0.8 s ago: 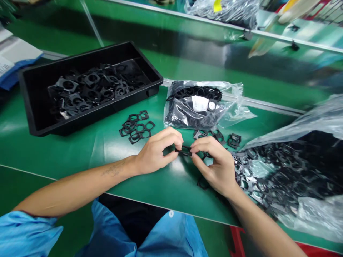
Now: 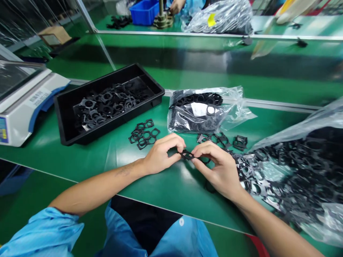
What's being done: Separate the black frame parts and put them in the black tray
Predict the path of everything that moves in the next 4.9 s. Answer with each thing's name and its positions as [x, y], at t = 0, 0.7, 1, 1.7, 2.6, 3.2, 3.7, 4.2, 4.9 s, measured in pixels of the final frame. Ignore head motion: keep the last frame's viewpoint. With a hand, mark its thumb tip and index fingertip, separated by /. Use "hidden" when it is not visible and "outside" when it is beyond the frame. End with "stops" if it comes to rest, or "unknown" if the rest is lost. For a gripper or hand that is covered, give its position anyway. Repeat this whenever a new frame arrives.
black frame part with silver edge: [187, 155] [109, 111] [103, 109] [91, 105] stops
black frame part with round hole: hidden hidden [203, 158] [199, 158] [190, 148] [193, 149] [192, 149] [194, 151] [193, 148]
left hand: [181, 152]/[179, 154] [110, 111]/[113, 110] [109, 122]/[115, 114] [171, 132]/[170, 134] [188, 151]/[194, 142] [188, 150]/[193, 145] [188, 151]/[194, 147] [187, 150]/[195, 148] [188, 148]/[186, 150]
right hand: [192, 157]/[194, 158] [192, 153]/[192, 158] [205, 144]/[200, 145] [201, 162]/[202, 164] [193, 149]/[196, 147] [194, 152]/[199, 151] [194, 151]/[199, 152] [192, 152]/[198, 151] [196, 150]/[197, 153]

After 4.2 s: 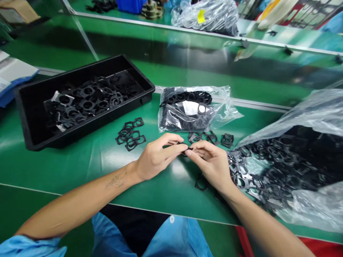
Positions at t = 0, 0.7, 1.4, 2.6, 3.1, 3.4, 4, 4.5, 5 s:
left hand: [179, 150]/[187, 147] [180, 147]/[178, 149] [181, 146]/[178, 147] [178, 146]/[178, 146] [180, 149]/[179, 152] [183, 155]/[184, 153] [183, 155]/[187, 155] [183, 155]/[186, 156] [183, 154]/[188, 153]
right hand: [184, 152]/[189, 150] [188, 149]/[189, 152] [186, 149]/[190, 150] [188, 151]/[188, 149] [188, 152]/[188, 156] [195, 148]/[192, 151] stops

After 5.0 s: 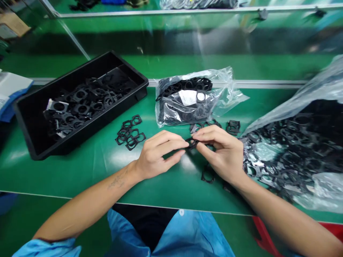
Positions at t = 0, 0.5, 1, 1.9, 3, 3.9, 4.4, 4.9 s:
black frame part with round hole: [191, 143] [193, 145] [192, 147] [191, 148] [183, 152] [176, 157] [176, 157] [183, 156]
left hand: [184, 147]/[190, 145] [185, 149]/[190, 150] [188, 152]/[189, 151] [184, 153]/[191, 156] [188, 147]/[181, 149] [184, 150]/[178, 152] [182, 152]/[179, 154] [188, 149]/[184, 150]
right hand: [195, 140]/[193, 142] [193, 141]/[193, 143] [190, 144]/[192, 144] [190, 145]/[193, 148] [184, 150]/[184, 150] [180, 154]/[184, 156] [181, 153]/[184, 156] [183, 153]/[189, 152]

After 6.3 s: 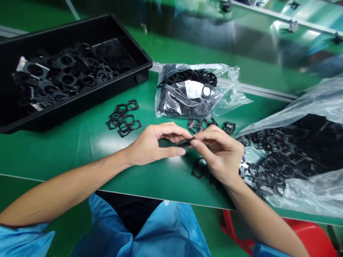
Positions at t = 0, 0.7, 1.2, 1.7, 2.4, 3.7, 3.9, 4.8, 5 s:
black frame part with round hole: [186, 142] [184, 138] [186, 138] [185, 138] [185, 136] [184, 140] [182, 136] [183, 137] [184, 138]
left hand: [187, 152]/[190, 139] [186, 135]/[179, 134] [187, 139]/[182, 136] [187, 138]/[181, 136] [186, 139]/[181, 133] [182, 139]/[182, 134] [182, 136]/[177, 131] [185, 136]/[179, 133] [184, 138]/[181, 134]
right hand: [189, 140]/[192, 140] [185, 140]/[188, 137] [189, 138]/[195, 138] [188, 138]/[194, 137] [187, 137]/[195, 138] [186, 138]/[189, 124] [184, 141]/[182, 138] [186, 140]/[186, 142] [186, 139]/[186, 142]

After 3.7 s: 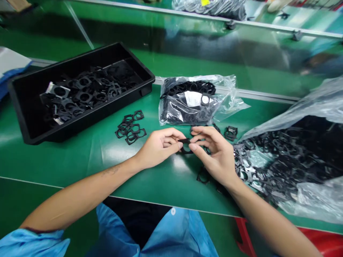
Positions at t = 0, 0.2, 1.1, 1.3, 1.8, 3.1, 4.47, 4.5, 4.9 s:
left hand: [183, 145]/[184, 141] [184, 143]/[178, 138] [186, 142]/[181, 139] [185, 144]/[183, 141] [189, 149]/[182, 144] [185, 141]/[179, 133] [182, 142]/[181, 145] [182, 142]/[181, 145] [184, 141]/[181, 139]
right hand: [187, 144]/[190, 131] [186, 146]/[184, 144] [186, 146]/[188, 148] [186, 145]/[188, 148] [185, 142]/[189, 150] [192, 146]/[182, 144] [183, 149]/[186, 153] [183, 149]/[186, 153] [186, 147]/[185, 148]

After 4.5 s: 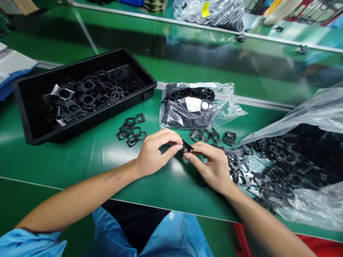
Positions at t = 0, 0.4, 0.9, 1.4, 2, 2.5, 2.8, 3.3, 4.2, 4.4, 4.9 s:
thin black ring frame: hidden hidden hidden hidden hidden hidden hidden hidden [187, 133] [178, 134] [174, 132]
black frame part with metal plate: [196, 136] [196, 136] [196, 136] [196, 136] [196, 136] [196, 136] [196, 136] [196, 137] [186, 144] [189, 149] [181, 152]
left hand: [183, 145]/[182, 148] [185, 144]/[182, 141] [182, 146]/[188, 141] [181, 141]/[178, 140] [182, 145]/[181, 145] [117, 94]/[121, 83] [138, 118]/[141, 113] [155, 125]/[160, 123] [184, 136]/[184, 131] [179, 130]/[176, 127] [171, 128]/[171, 126]
right hand: [184, 152]/[186, 156] [187, 150]/[186, 151] [191, 144]/[190, 156] [197, 144]/[196, 135] [191, 148]/[191, 149] [187, 147]/[182, 148] [184, 150]/[178, 152] [198, 140]/[195, 139] [191, 146]/[187, 137] [192, 146]/[185, 151] [187, 148]/[183, 146]

